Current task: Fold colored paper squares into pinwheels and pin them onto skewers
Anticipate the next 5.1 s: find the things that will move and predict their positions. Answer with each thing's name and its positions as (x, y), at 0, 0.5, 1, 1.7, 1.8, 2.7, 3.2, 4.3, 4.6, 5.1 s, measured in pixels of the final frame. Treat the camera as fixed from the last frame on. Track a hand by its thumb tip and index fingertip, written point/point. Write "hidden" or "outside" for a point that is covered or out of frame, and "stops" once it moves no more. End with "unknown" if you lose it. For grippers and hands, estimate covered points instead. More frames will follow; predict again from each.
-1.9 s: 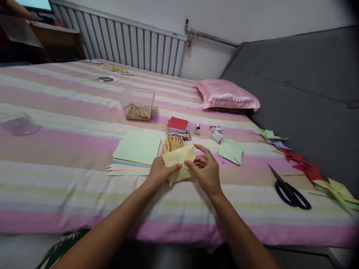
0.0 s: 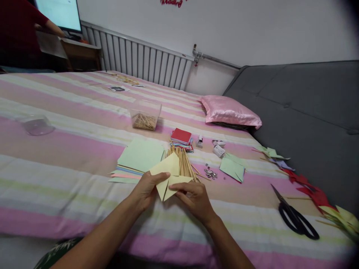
yellow paper pinwheel: (169, 176) (172, 175) (172, 175) (174, 175) (174, 174) (172, 175) (174, 177) (177, 189) (177, 188) (173, 182)
left hand: (172, 175)/(173, 167) (176, 176)/(174, 169) (175, 175)/(173, 170) (177, 176)/(173, 171) (177, 176)/(173, 171) (176, 176)/(173, 169) (178, 178)/(175, 171) (180, 182)/(180, 183) (180, 182)/(179, 181) (175, 177)/(174, 177)
right hand: (175, 192)/(169, 188) (178, 181)/(179, 185) (180, 178)/(179, 183) (178, 181)/(182, 185) (178, 181)/(182, 185) (178, 181)/(185, 181) (178, 179)/(177, 178) (179, 186)/(178, 182) (179, 185)/(178, 181) (183, 180)/(185, 174)

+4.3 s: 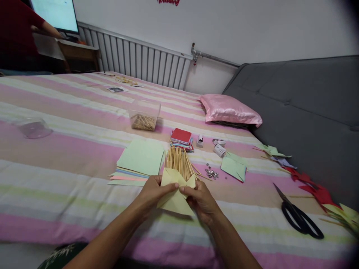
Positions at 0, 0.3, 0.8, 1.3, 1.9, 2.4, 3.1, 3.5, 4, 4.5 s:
yellow paper pinwheel: (178, 191) (177, 189) (174, 183) (175, 185) (174, 183) (178, 186) (174, 184) (166, 177) (169, 178) (173, 178)
left hand: (180, 184)/(181, 184) (181, 184)/(180, 182) (175, 178)/(175, 178) (178, 182)/(176, 182) (178, 180)/(176, 180) (180, 186)/(181, 181) (177, 181)/(176, 175) (167, 172)/(166, 165) (172, 176)/(172, 170) (175, 178)/(176, 174)
right hand: (180, 187)/(179, 183) (180, 187)/(178, 183) (184, 181)/(186, 175) (181, 185)/(184, 188) (181, 184)/(191, 164) (182, 183)/(189, 166) (182, 183)/(189, 167) (180, 191)/(174, 181) (174, 189)/(174, 190) (179, 181)/(181, 186)

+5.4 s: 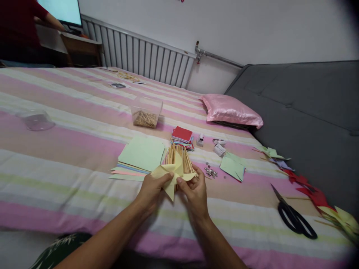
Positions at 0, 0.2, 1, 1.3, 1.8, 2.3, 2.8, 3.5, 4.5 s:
yellow paper pinwheel: (174, 174) (176, 176) (183, 185) (182, 190) (175, 181) (169, 175) (170, 173) (175, 174) (171, 169)
left hand: (175, 173)/(174, 167) (177, 174)/(177, 168) (181, 178)/(181, 186) (183, 189)/(179, 191) (177, 179)/(175, 181) (169, 171)/(169, 171) (174, 173)/(172, 178) (178, 176)/(173, 184) (171, 173)/(170, 174)
right hand: (179, 178)/(189, 168) (177, 178)/(178, 174) (186, 181)/(187, 182) (182, 189)/(182, 186) (182, 181)/(183, 171) (173, 191)/(168, 184) (175, 181)/(175, 186) (178, 179)/(180, 184) (215, 174)/(214, 169)

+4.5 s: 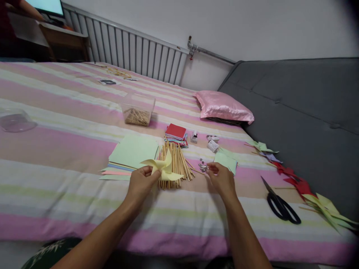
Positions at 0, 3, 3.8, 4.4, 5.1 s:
small metal pin: hidden hidden hidden (203, 162) (172, 181)
right hand: (208, 171)/(207, 165) (273, 158)/(264, 149) (202, 166)/(199, 163) (206, 162)/(204, 160) (175, 184)/(173, 183)

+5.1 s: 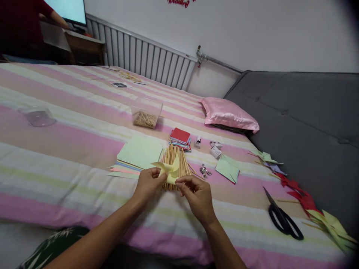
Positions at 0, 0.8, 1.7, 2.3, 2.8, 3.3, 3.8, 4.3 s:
yellow paper pinwheel: (170, 171) (174, 175) (176, 175) (175, 175) (178, 176) (180, 180) stops
left hand: (170, 173)/(166, 180) (178, 182)/(176, 184) (175, 181)/(176, 183) (175, 181)/(173, 187) (174, 182)/(178, 183) (175, 182)/(177, 184) (176, 183)/(178, 183) (176, 183)/(176, 186)
right hand: (178, 184)/(176, 183) (177, 184)/(177, 182) (178, 181)/(177, 183) (178, 181)/(176, 184) (179, 182)/(186, 175) (177, 182)/(175, 177) stops

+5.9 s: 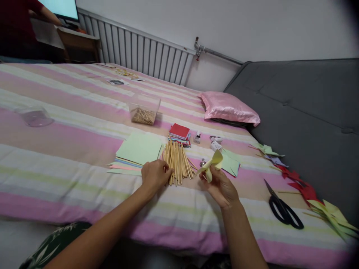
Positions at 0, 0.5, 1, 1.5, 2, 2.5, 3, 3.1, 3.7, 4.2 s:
yellow paper pinwheel: (209, 166) (208, 165) (206, 166) (204, 168) (203, 169) (198, 177) (191, 181) (191, 180) stops
wooden skewer: hidden hidden (167, 159) (155, 140) (170, 155) (177, 164) (177, 169) stops
left hand: (171, 169)/(168, 172) (168, 169)/(167, 173) (164, 167)/(164, 169) (156, 157)/(153, 155) (163, 166)/(164, 164) (161, 165)/(165, 164) (161, 166)/(164, 167) stops
right hand: (211, 166)/(210, 164) (209, 167)/(208, 165) (205, 168)/(206, 164) (202, 169)/(202, 164) (201, 171)/(200, 166) (197, 175)/(197, 174) (196, 179)/(194, 174) (196, 179)/(194, 175) (195, 177)/(194, 176) (193, 177)/(193, 175)

